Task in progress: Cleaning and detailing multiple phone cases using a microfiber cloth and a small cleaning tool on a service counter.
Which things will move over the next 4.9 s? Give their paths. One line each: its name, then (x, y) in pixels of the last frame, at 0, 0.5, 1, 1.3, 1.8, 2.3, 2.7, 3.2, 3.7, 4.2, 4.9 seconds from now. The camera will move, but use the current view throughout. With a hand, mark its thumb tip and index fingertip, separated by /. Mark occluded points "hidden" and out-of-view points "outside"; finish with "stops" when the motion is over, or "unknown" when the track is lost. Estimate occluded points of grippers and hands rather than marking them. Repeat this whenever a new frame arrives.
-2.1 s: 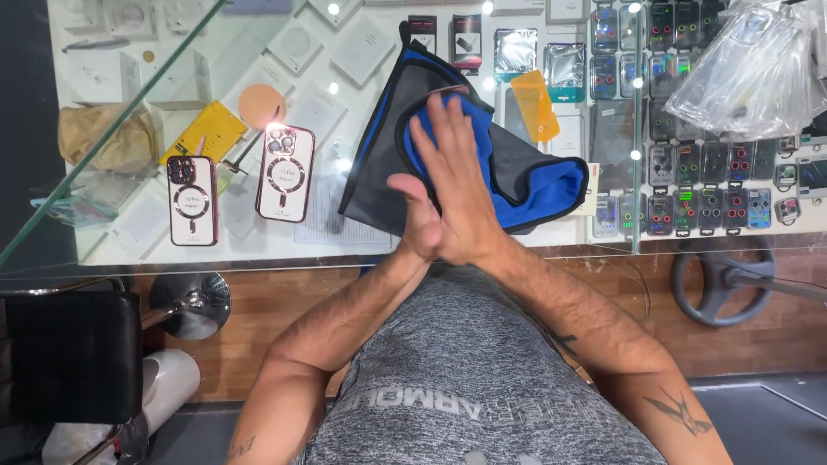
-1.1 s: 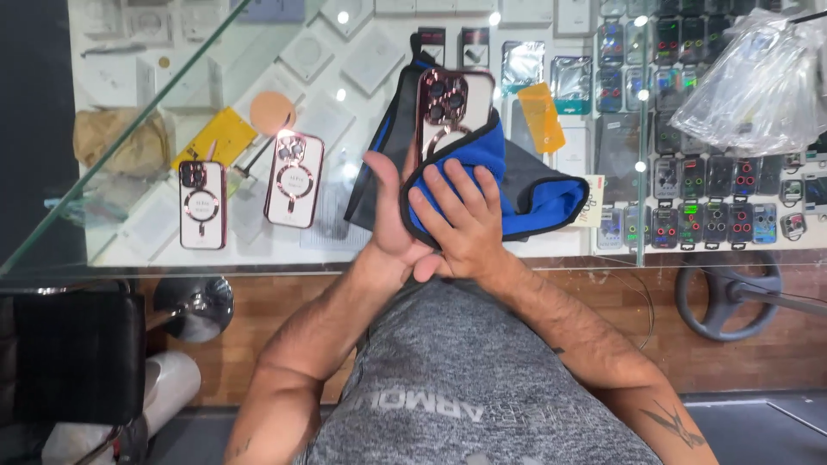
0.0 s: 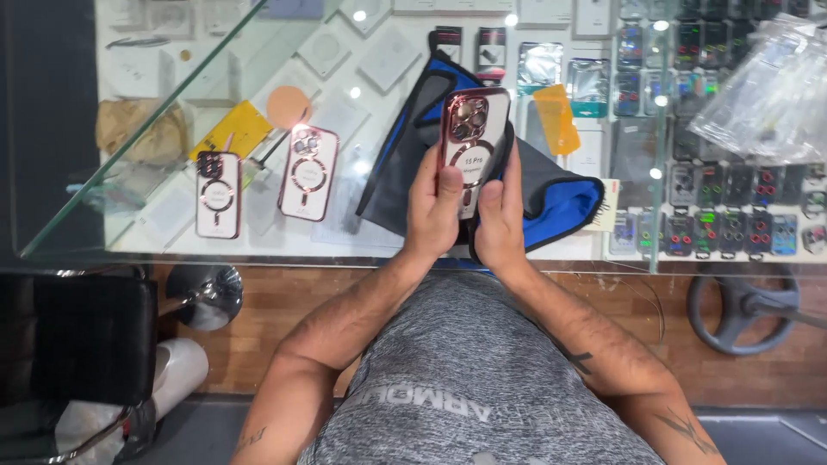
grey and blue microfiber cloth: (498, 168) (463, 172) (464, 164) (475, 160) (476, 163) (484, 160) (491, 157) (486, 165) (479, 159) (469, 162) (481, 157)
clear phone case with rose trim: (473, 152) (391, 176) (189, 197) (208, 188) stops
clear phone case with rose trim: (308, 173) (308, 173) (308, 173) (308, 173) (308, 173) (305, 167) (360, 157) (462, 164) (470, 131) (480, 187) (464, 117)
left hand: (449, 167)/(458, 131) (422, 199)/(359, 148) (231, 200)/(160, 184) (241, 196)/(177, 175) (250, 189)/(182, 175) (338, 191)/(276, 152) (400, 192)/(329, 145) (401, 165)/(450, 124) (392, 160)/(468, 130) (448, 202)/(477, 157) (384, 150)/(458, 122)
right hand: (490, 175)/(507, 126) (430, 215)/(420, 214) (532, 162)/(523, 154) (583, 166)/(572, 158) (583, 168)/(571, 149) (604, 160)/(581, 140) (577, 166)/(553, 144) (490, 204)/(487, 177) (449, 240)/(445, 171) (516, 168)/(493, 97) (429, 279)/(424, 196)

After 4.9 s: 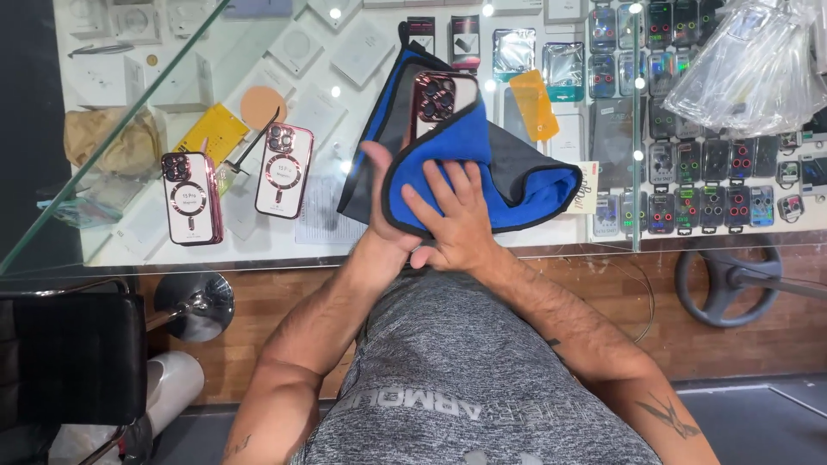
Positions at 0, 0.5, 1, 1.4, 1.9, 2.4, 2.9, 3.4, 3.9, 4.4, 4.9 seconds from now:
grey and blue microfiber cloth: (459, 149) (457, 148) (479, 153) (469, 161) (445, 156) (446, 158) (448, 154) (455, 153) (476, 149) (458, 150) (446, 149)
clear phone case with rose trim: (439, 110) (435, 128) (430, 148) (427, 142) (285, 165) (181, 196) stops
clear phone case with rose trim: (283, 171) (283, 171) (283, 171) (283, 171) (283, 171) (283, 171) (283, 171) (294, 164) (444, 169) (421, 132) (415, 161)
left hand: (361, 147)/(434, 115) (433, 217)/(421, 158) (422, 166)/(429, 119) (426, 152)/(387, 112) (334, 186)/(269, 154) (213, 212)/(142, 190) (259, 189)/(210, 172) (320, 189)/(268, 154) (425, 176)/(412, 137) (359, 161)/(409, 120) (405, 190)/(413, 137)
right hand: (413, 274)/(403, 191) (425, 242)/(439, 126) (481, 189)/(472, 115) (455, 182)/(440, 181) (465, 177)/(458, 184) (536, 139)/(520, 139) (542, 140)/(526, 144) (550, 147)/(531, 153) (496, 168)/(483, 157) (411, 261)/(411, 174) (414, 220)/(420, 111)

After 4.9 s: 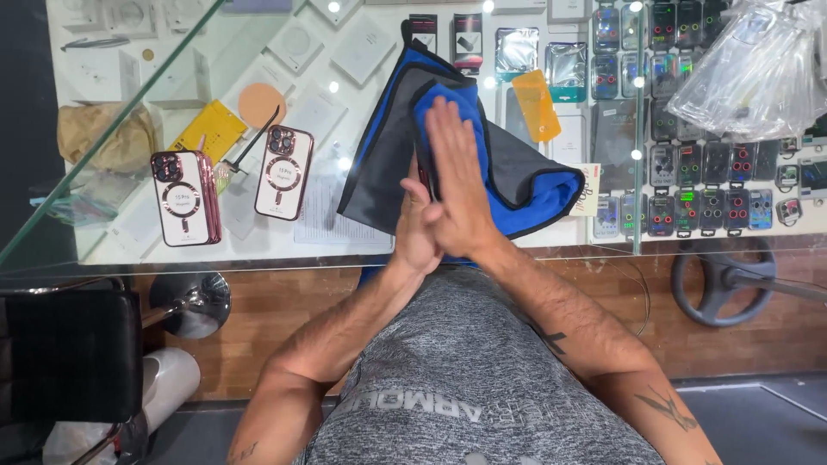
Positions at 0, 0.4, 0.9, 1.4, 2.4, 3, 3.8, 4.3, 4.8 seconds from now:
clear phone case with rose trim: (424, 161) (433, 169) (445, 180) (406, 119) (441, 178) (257, 178) (169, 196) (172, 195) (178, 197)
left hand: (414, 191)/(422, 138) (395, 178)/(407, 142) (379, 165)/(408, 120) (328, 154)/(413, 117) (445, 175)/(409, 141) (308, 189)/(258, 165) (208, 207)/(134, 193) (212, 203)/(137, 189) (315, 188)/(270, 159)
right hand: (424, 224)/(433, 113) (426, 228)/(423, 134) (452, 202)/(454, 103) (400, 293)/(391, 187) (474, 168)/(468, 167) (492, 153)/(483, 152) (534, 157)/(526, 151) (548, 156)/(529, 152) (530, 156)/(525, 153)

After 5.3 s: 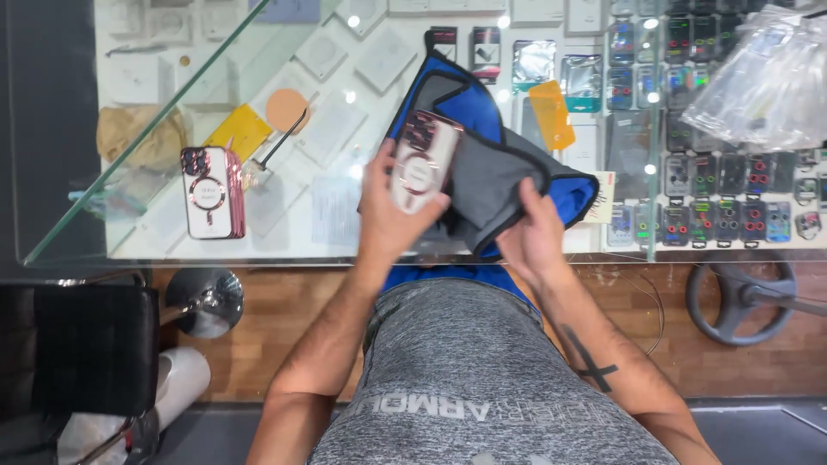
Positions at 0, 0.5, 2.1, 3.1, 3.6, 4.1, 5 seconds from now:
grey and blue microfiber cloth: (481, 155) (460, 156) (466, 150) (474, 153) (481, 154) (471, 155) (461, 159)
clear phone case with rose trim: (421, 164) (492, 179) hidden (455, 166) (422, 102) (393, 172) (199, 188)
left hand: (441, 199)/(384, 145) (458, 164)/(472, 150) (384, 191)/(427, 110) (444, 175)/(448, 128) (361, 145)/(417, 105) (383, 163)/(379, 143) (230, 186)/(159, 163)
right hand: (525, 179)/(506, 167) (529, 172)/(516, 165) (466, 203)/(420, 121) (468, 186)/(444, 75) (410, 286)/(402, 153) (450, 195)/(476, 141) (471, 176)/(481, 144)

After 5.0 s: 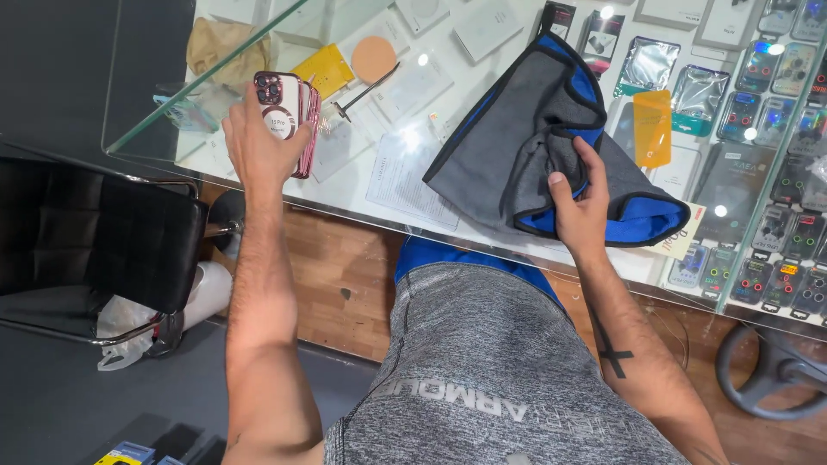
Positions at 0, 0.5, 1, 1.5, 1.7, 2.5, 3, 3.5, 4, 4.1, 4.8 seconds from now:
grey and blue microfiber cloth: (549, 152) (548, 154) (554, 155) (554, 145) (551, 147) (567, 151) (549, 148) stops
stack of rose-trimmed phone cases: (298, 129) (298, 129) (298, 129) (298, 129) (298, 129) (298, 129) (298, 129) (298, 129) (298, 129) (285, 119) (359, 142)
thin black hooked tool: (366, 90) (366, 90) (368, 92) (534, 177) (585, 170) (410, 175) (377, 145) (432, 182) (485, 156) (490, 157) (549, 158)
left hand: (307, 124)/(247, 85) (309, 124)/(256, 85) (362, 116)/(351, 87) (530, 176)/(533, 153) (548, 198)/(554, 178) (430, 168)/(433, 155) (380, 152)/(387, 148) (437, 185)/(448, 180) (323, 122)/(242, 71) (321, 129)/(233, 72) (398, 174)/(323, 97)
right hand: (557, 174)/(577, 142) (556, 173)/(582, 139) (594, 166)/(601, 157) (587, 186)/(544, 176) (554, 189)/(563, 176) (659, 161)/(669, 145) (634, 184)/(685, 147) (460, 198)/(460, 166) (512, 181)/(514, 164) (522, 182)/(522, 166) (589, 186)/(588, 167)

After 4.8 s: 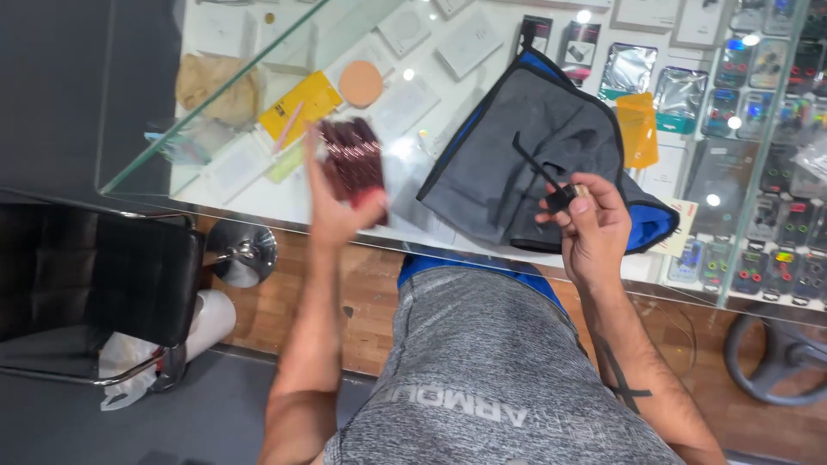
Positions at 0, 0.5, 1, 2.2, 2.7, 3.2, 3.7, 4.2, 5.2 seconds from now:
stack of rose-trimmed phone cases: (351, 168) (519, 264) (520, 267) (498, 254) (502, 264) (500, 265) (504, 270) (542, 273) (545, 257)
thin black hooked tool: (539, 172) (519, 186) (504, 187) (613, 264) (606, 259) (601, 267) (587, 289) (614, 276) (626, 240)
left hand: (392, 197)/(313, 128) (513, 304)/(531, 220) (520, 282)/(547, 251) (484, 277)/(565, 214) (478, 297)/(565, 227) (477, 304)/(564, 228) (492, 321)/(564, 233) (538, 325)/(563, 229) (551, 297)/(544, 212)
right hand: (579, 197)/(577, 177) (585, 194)/(578, 159) (559, 205)/(560, 174) (689, 254)/(681, 274) (696, 246)/(667, 260) (685, 281)/(659, 274) (640, 354)/(634, 324) (626, 285)/(636, 279) (612, 242)/(607, 238)

